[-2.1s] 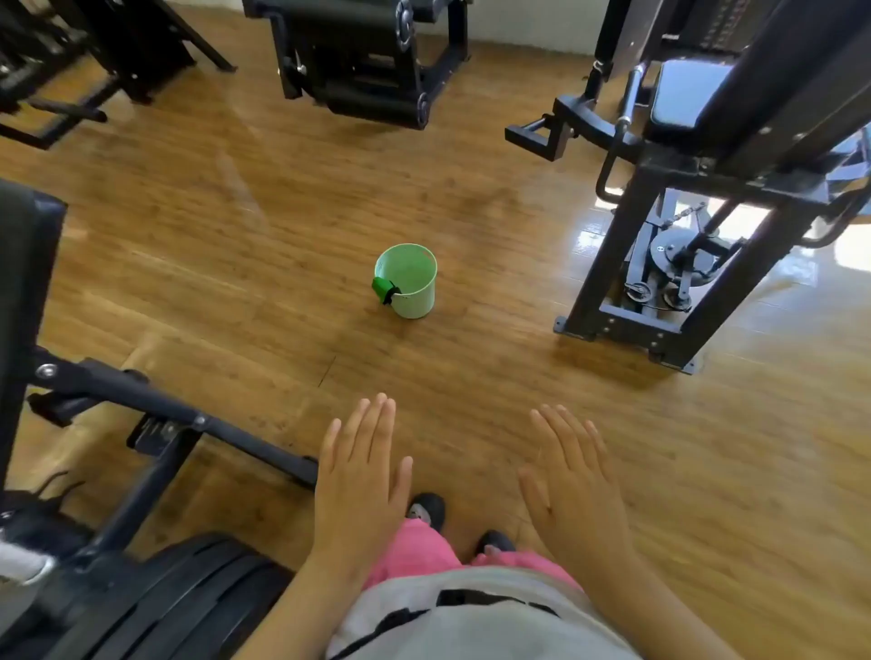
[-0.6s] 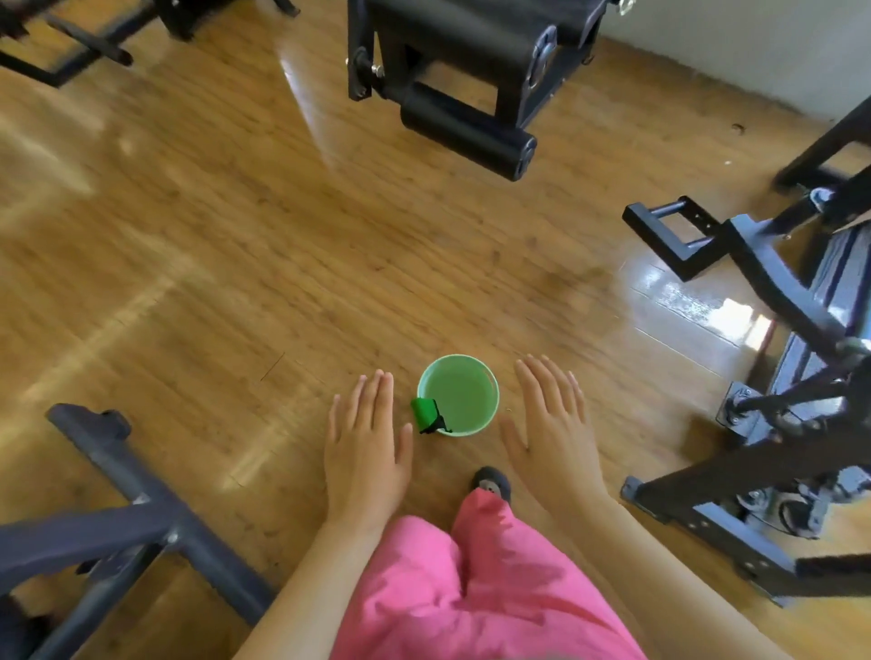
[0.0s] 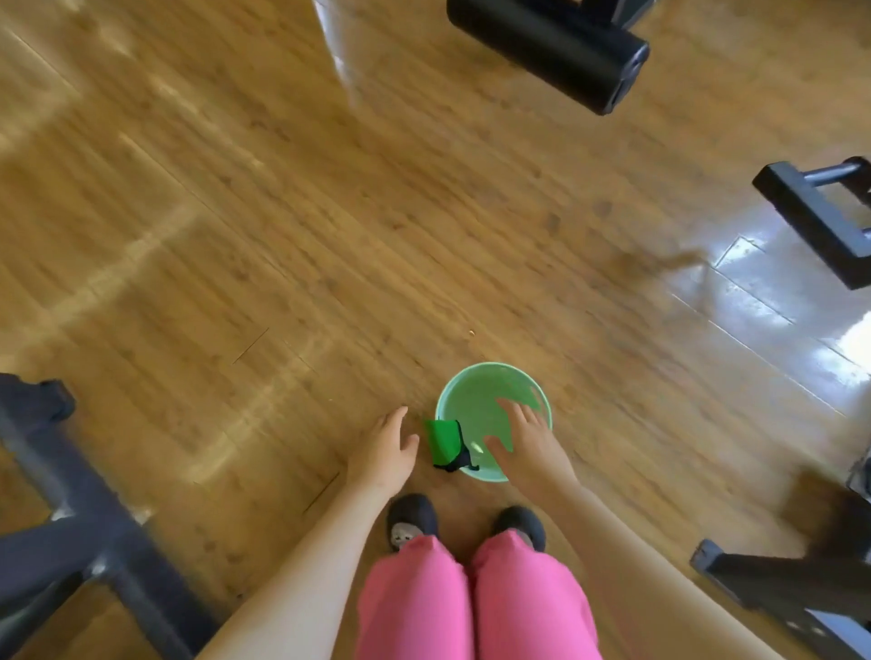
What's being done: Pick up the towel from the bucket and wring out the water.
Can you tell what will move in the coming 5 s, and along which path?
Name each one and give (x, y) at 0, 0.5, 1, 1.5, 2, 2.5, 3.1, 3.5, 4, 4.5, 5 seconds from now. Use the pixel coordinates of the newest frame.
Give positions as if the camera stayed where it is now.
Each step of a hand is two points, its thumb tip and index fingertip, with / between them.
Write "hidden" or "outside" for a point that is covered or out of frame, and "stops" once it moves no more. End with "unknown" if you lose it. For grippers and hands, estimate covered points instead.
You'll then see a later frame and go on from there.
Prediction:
green towel with black trim: (449, 444) (448, 447) (436, 431) (488, 396) hidden hidden hidden hidden hidden hidden hidden
left hand: (415, 430)/(403, 401) (431, 427)/(434, 426) (420, 417)/(422, 410) (472, 347)/(498, 351) unknown
right hand: (487, 433)/(500, 396) (443, 428)/(442, 433) (456, 409)/(454, 400) (469, 415)/(486, 351) unknown

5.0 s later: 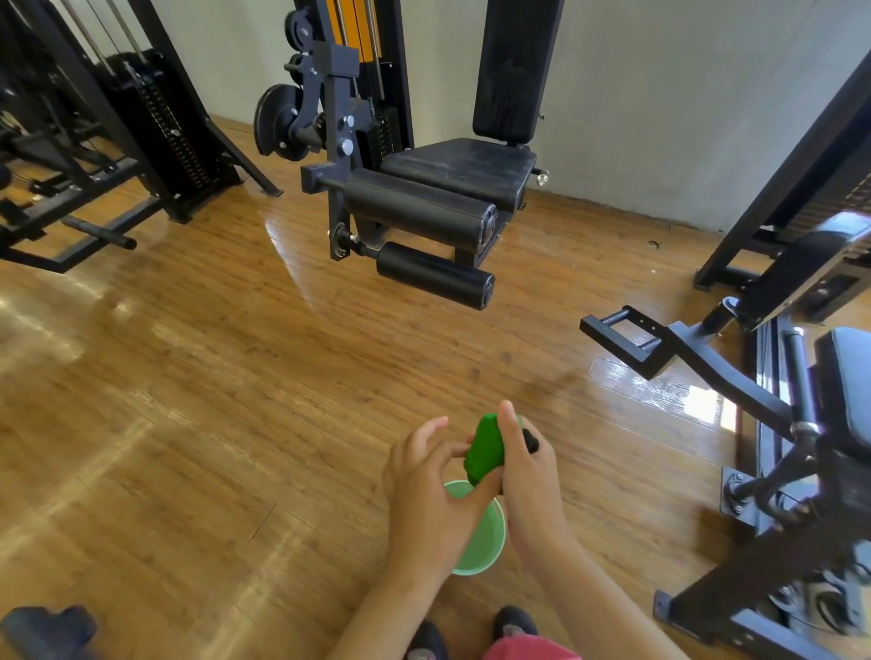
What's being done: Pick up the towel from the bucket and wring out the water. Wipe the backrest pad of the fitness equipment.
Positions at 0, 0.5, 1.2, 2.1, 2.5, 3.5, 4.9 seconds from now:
green towel with black trim: (489, 448) (486, 472) (543, 441) (675, 267) (621, 171) (595, 70) outside
left hand: (506, 470)/(484, 459) (423, 510)/(403, 468) (477, 458)/(453, 413) (625, 272)/(597, 251) (566, 179)/(551, 163) (556, 78)/(544, 70) outside
right hand: (501, 404)/(486, 440) (458, 464)/(482, 464) (519, 436)/(539, 438) (655, 263)/(671, 269) (605, 169)/(619, 174) (584, 67)/(593, 76) outside

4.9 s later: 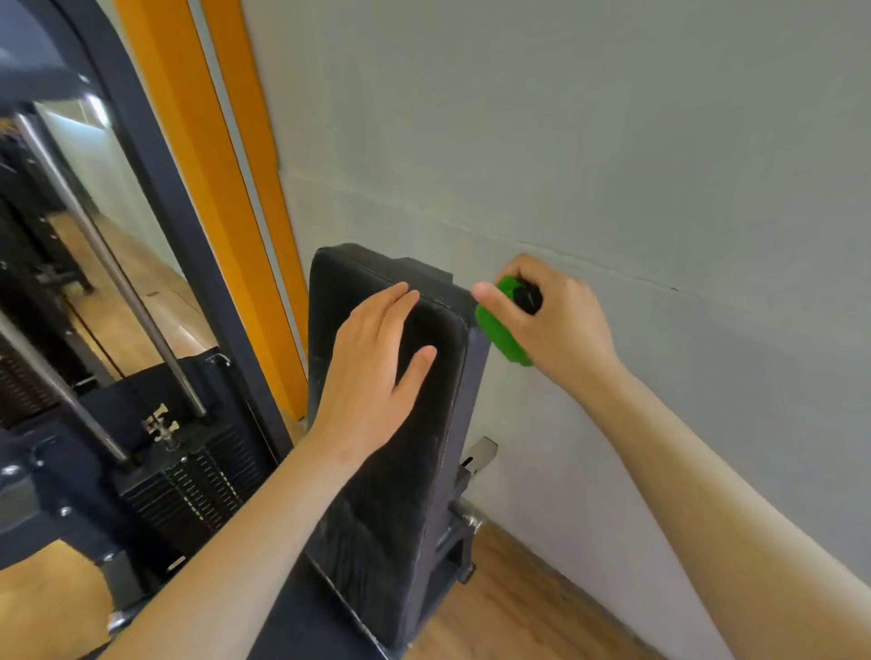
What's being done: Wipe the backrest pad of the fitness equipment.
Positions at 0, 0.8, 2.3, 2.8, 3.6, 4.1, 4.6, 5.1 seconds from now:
green towel with black trim: (506, 321) (405, 257) (363, 242) (347, 233) (494, 307) (471, 414) (473, 406) (487, 313)
left hand: (435, 342)/(415, 293) (347, 248)/(369, 248) (305, 236)/(344, 245) (304, 240)/(329, 239) (468, 256)/(474, 284) (458, 266)/(463, 288) (456, 268)/(461, 291) (435, 262)/(451, 302)
right hand: (474, 284)/(497, 298) (366, 251)/(389, 257) (344, 244)/(352, 241) (327, 236)/(334, 234) (467, 306)/(477, 301) (465, 396)/(473, 391) (475, 380)/(478, 385) (468, 285)/(487, 308)

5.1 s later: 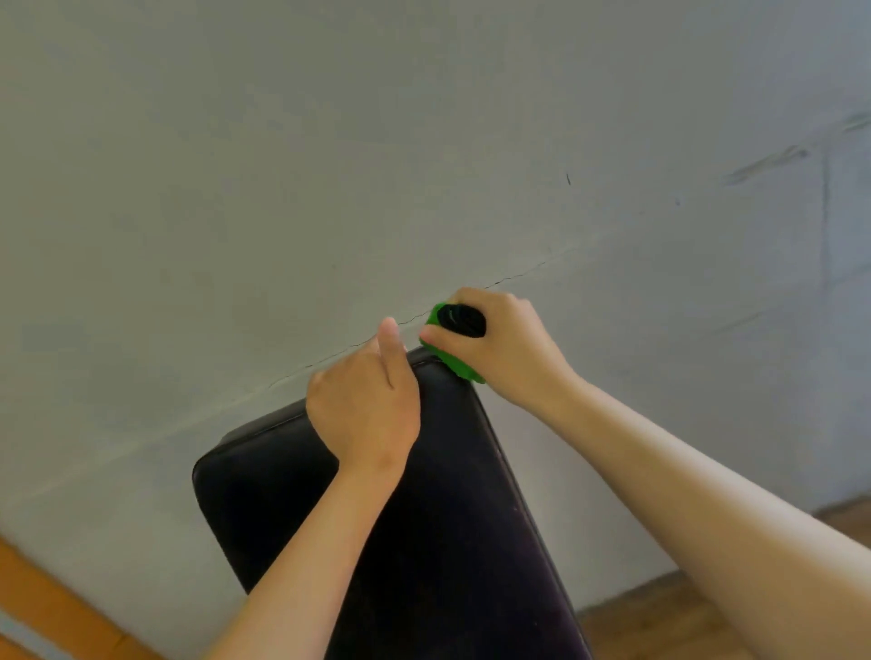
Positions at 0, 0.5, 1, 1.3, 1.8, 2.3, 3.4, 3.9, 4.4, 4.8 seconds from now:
green towel with black trim: (453, 337) (507, 395) (520, 431) (475, 340) (534, 461) (540, 480) (547, 497) (556, 516) (597, 626) (548, 514)
left hand: (380, 322)/(400, 376) (423, 325)/(421, 366) (422, 325)/(419, 377) (426, 323)/(420, 373) (430, 321)/(422, 371) (426, 321)/(417, 369) (430, 321)/(421, 359) (427, 323)/(419, 357) (466, 344)/(438, 337) (546, 453)/(491, 437)
right hand: (419, 327)/(446, 337) (488, 366)/(505, 400) (506, 397)/(514, 428) (461, 311)/(476, 346) (516, 435)/(518, 453) (530, 446)/(532, 478) (539, 465)/(543, 505) (541, 486)/(553, 515) (591, 597)/(599, 630) (537, 487)/(543, 514)

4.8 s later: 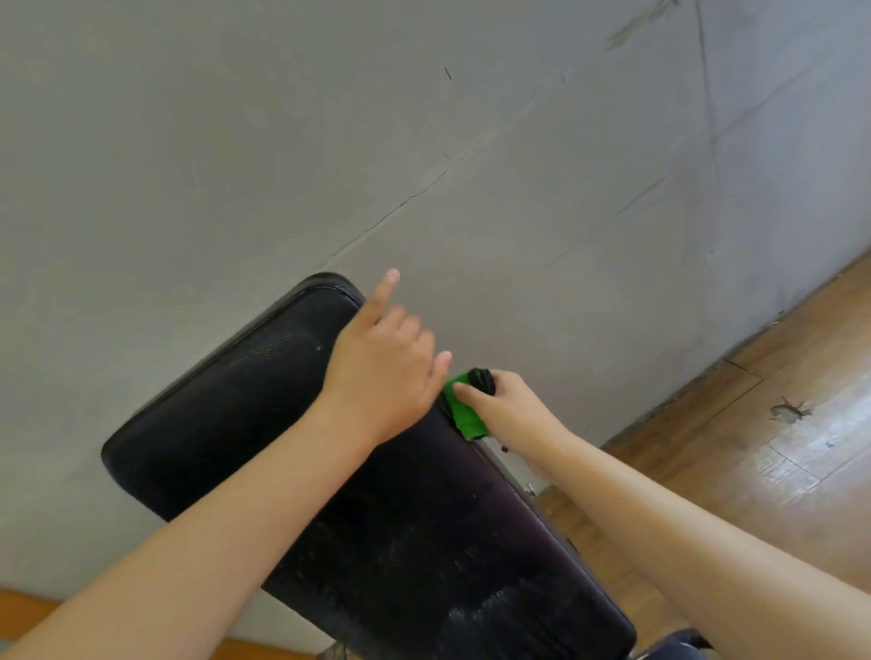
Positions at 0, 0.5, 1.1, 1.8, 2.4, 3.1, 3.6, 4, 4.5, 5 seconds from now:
green towel with black trim: (468, 403) (556, 513) (509, 448) (569, 523) (596, 558) (582, 537) (589, 545) (609, 572) (643, 608) (625, 592)
left hand: (445, 348)/(400, 349) (482, 407)/(439, 409) (488, 402)/(443, 404) (489, 395)/(456, 400) (496, 393)/(456, 398) (498, 389)/(459, 395) (499, 386)/(461, 393) (501, 385)/(459, 393) stops
right hand: (455, 382)/(463, 404) (544, 496)/(553, 502) (495, 431)/(500, 431) (554, 506)/(556, 513) (581, 546)/(585, 545) (568, 525)/(569, 530) (577, 536)/(580, 542) (593, 563)/(598, 565) (631, 603)/(640, 597) (622, 590)/(617, 583)

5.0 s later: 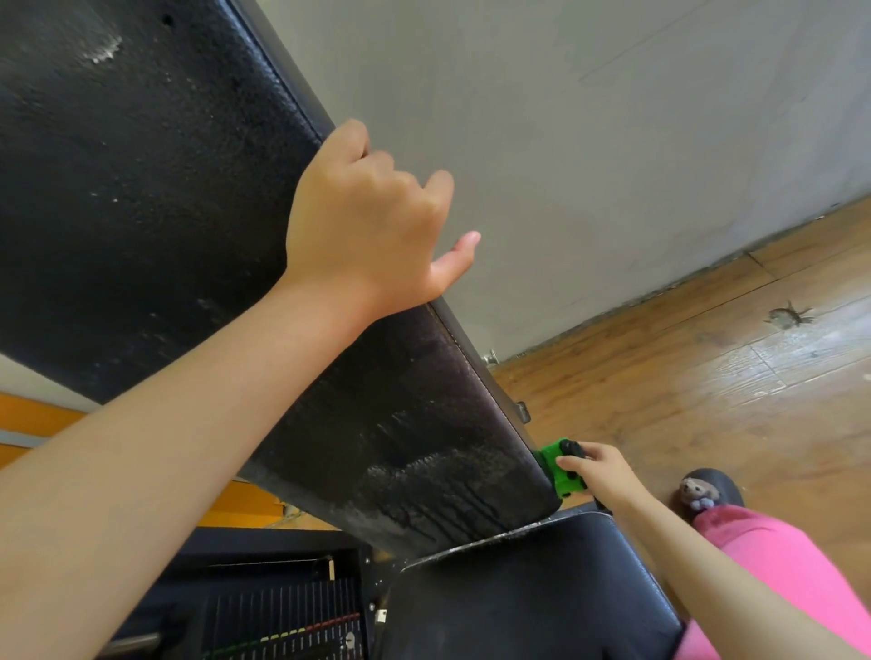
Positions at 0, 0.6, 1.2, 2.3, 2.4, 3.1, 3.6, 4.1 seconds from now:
green towel with black trim: (562, 465) (554, 454) (560, 386) outside outside outside outside outside
left hand: (468, 206)/(397, 216) (466, 208)/(399, 214) (440, 226)/(395, 233) outside outside outside outside outside
right hand: (560, 463)/(557, 456) (551, 452)/(548, 448) (550, 383)/(538, 356) outside outside outside outside outside

